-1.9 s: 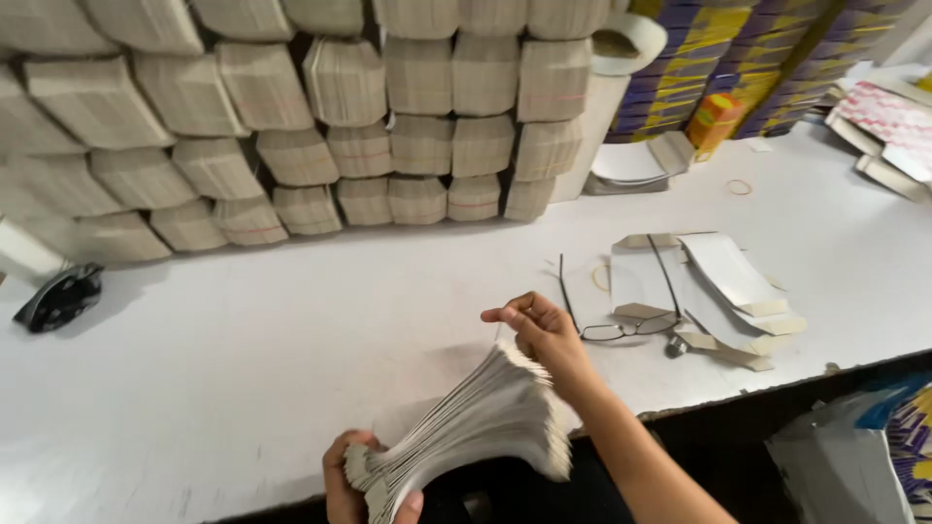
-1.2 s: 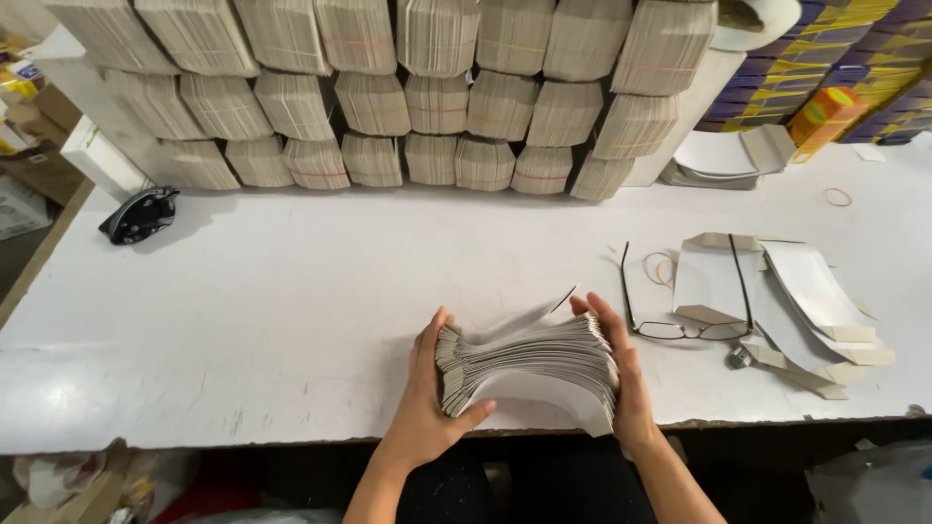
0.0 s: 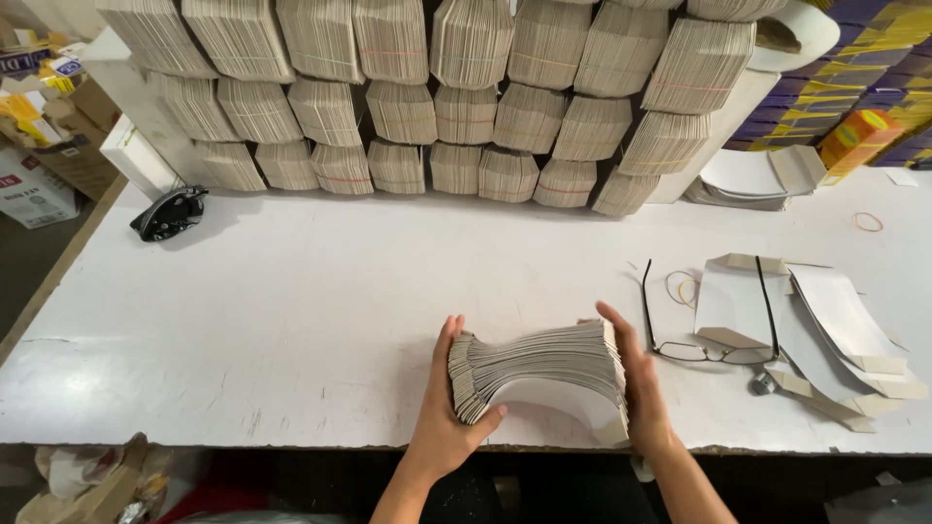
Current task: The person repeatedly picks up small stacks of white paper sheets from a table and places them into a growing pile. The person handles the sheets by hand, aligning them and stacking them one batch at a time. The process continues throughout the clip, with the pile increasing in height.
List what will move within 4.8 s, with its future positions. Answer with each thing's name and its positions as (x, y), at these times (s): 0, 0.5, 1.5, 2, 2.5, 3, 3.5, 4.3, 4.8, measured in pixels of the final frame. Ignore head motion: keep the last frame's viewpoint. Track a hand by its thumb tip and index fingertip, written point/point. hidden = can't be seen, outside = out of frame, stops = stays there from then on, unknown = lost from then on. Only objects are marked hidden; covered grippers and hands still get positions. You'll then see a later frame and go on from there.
thick stack of white paper sheets with tan flaps: (539, 381) (554, 373) (558, 402) (577, 448) (579, 363) (609, 351) (620, 342) stops
smaller stack of white paper sheets with folded tan flaps: hidden hidden hidden hidden hidden hidden (593, 336) (502, 431) (460, 411)
left hand: (507, 409)/(455, 318) (521, 391)/(461, 328) (488, 412)/(462, 348) (486, 381)/(511, 350) (490, 363)/(522, 363) (571, 347)/(564, 331) (480, 355)/(522, 339) (444, 420)/(518, 378) (434, 411)/(468, 344)
right hand: (643, 351)/(595, 308) (649, 405)/(621, 331) (607, 407)/(607, 360) (632, 484)/(570, 451) (647, 384)/(631, 358) (643, 417)/(654, 377) (593, 442)/(610, 438) (479, 521)/(473, 388) outside/(480, 484)

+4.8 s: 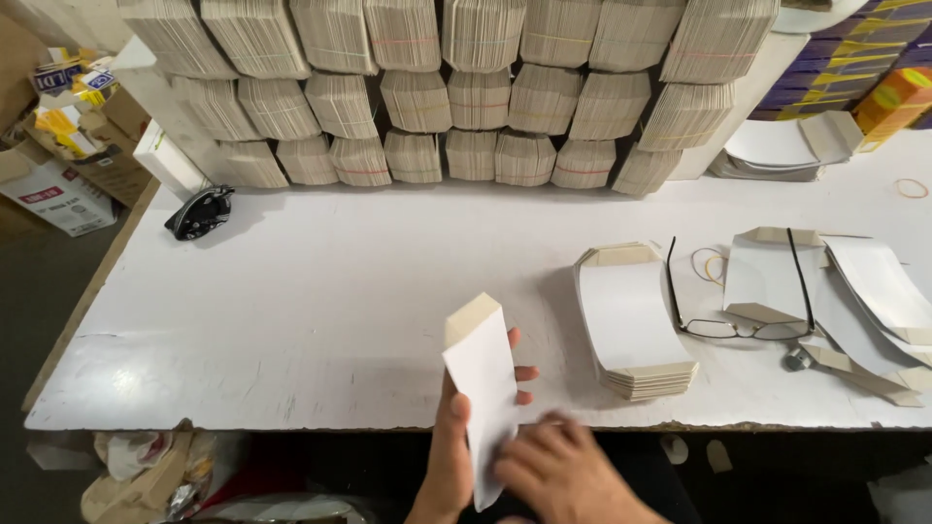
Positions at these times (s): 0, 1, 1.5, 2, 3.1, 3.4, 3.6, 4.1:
smaller stack of white paper sheets with folded tan flaps: (482, 396) (509, 417) (537, 446) (535, 420) (482, 416) (494, 427) (497, 425) (565, 460)
left hand: (454, 393)/(487, 330) (447, 378)/(536, 360) (532, 458)/(541, 398) (524, 443)/(541, 381) (458, 419)/(471, 347) (461, 422)/(486, 356) (467, 405)/(495, 357) (560, 483)/(582, 414)
right hand: (499, 508)/(505, 468) (538, 516)/(558, 497) (585, 382)/(581, 351) (529, 494)/(541, 360) (596, 472)/(597, 429) (649, 387)/(652, 357) (639, 403)/(642, 359) (562, 436)/(594, 383)

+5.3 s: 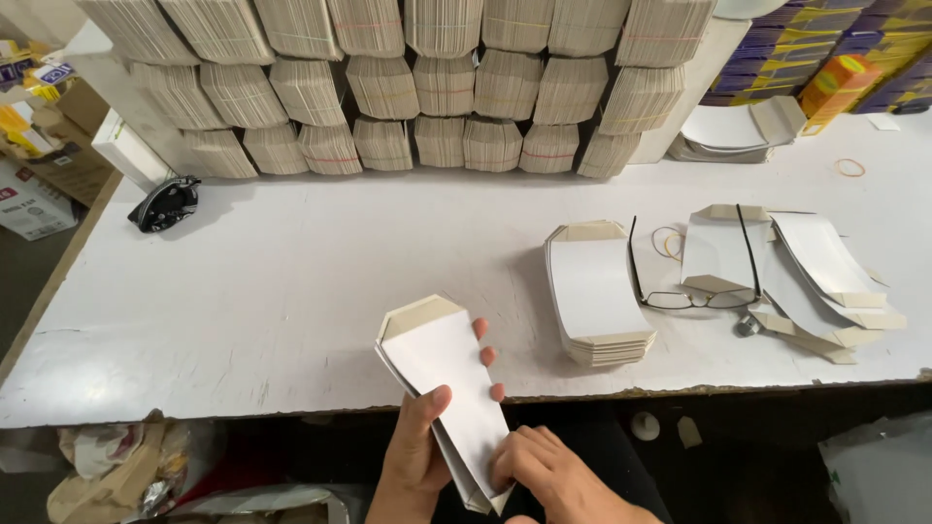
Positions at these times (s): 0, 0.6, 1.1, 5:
smaller stack of white paper sheets with folded tan flaps: (444, 396) (454, 419) (482, 397) (521, 354)
left hand: (451, 385)/(454, 322) (420, 409)/(470, 331) (451, 379)/(496, 336) unknown
right hand: (512, 513)/(499, 475) (614, 338)/(613, 313) (546, 452)/(568, 452) (544, 402)/(567, 383)

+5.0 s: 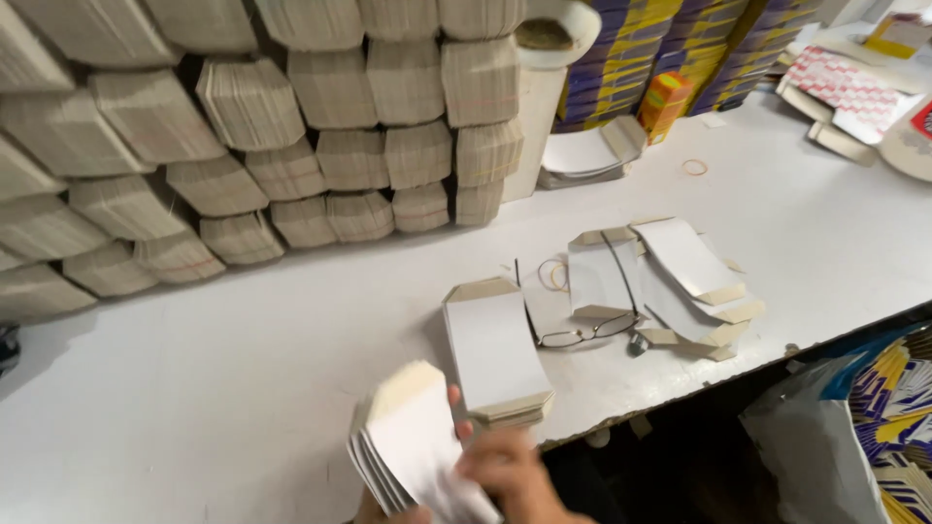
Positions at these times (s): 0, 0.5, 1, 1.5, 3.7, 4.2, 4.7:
smaller stack of white paper sheets with folded tan flaps: (418, 448) (377, 480) (399, 471) (460, 500) hidden (414, 505) (446, 485)
right hand: (453, 493)/(469, 469) (506, 427)/(509, 399) outside (457, 429)/(457, 383) unknown

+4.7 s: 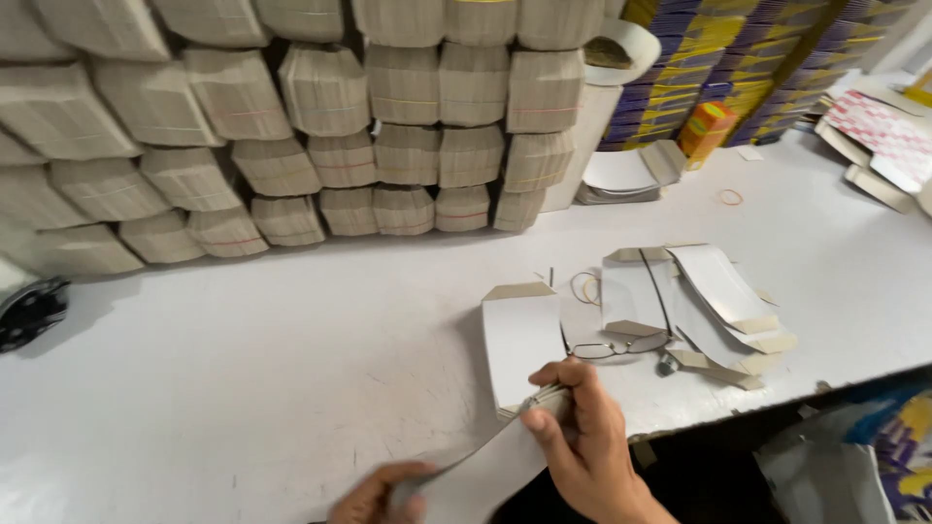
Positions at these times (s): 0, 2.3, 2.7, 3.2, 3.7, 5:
smaller stack of white paper sheets with folded tan flaps: (484, 469) (458, 493) (441, 463) (440, 454) (491, 493) (432, 448)
left hand: (419, 481)/(421, 469) outside/(482, 457) (396, 455)/(465, 413) (386, 457)/(469, 411) (464, 517)/(531, 486) (361, 455)/(448, 404)
right hand: (523, 412)/(535, 386) (518, 411)/(511, 382) (549, 448)/(559, 428) outside (486, 423)/(479, 390) outside

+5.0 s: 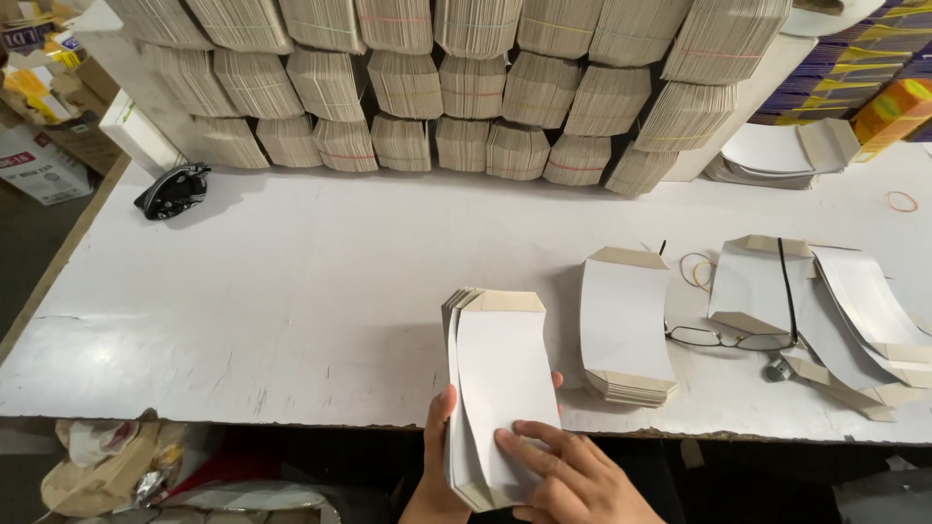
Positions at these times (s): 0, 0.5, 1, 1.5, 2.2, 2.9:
smaller stack of white paper sheets with folded tan flaps: (502, 396) (546, 440) (480, 405) (486, 401) (547, 440) (499, 409)
left hand: (440, 389)/(522, 358) (516, 460)/(570, 418) (455, 418)/(487, 342) (447, 396)/(511, 348) (526, 461)/(562, 423) (466, 402)/(516, 357)
right hand: (511, 508)/(547, 499) (557, 373)/(562, 341) (517, 509)/(524, 497) (617, 410)/(639, 399) (560, 375)/(559, 342) (622, 401)/(628, 363)

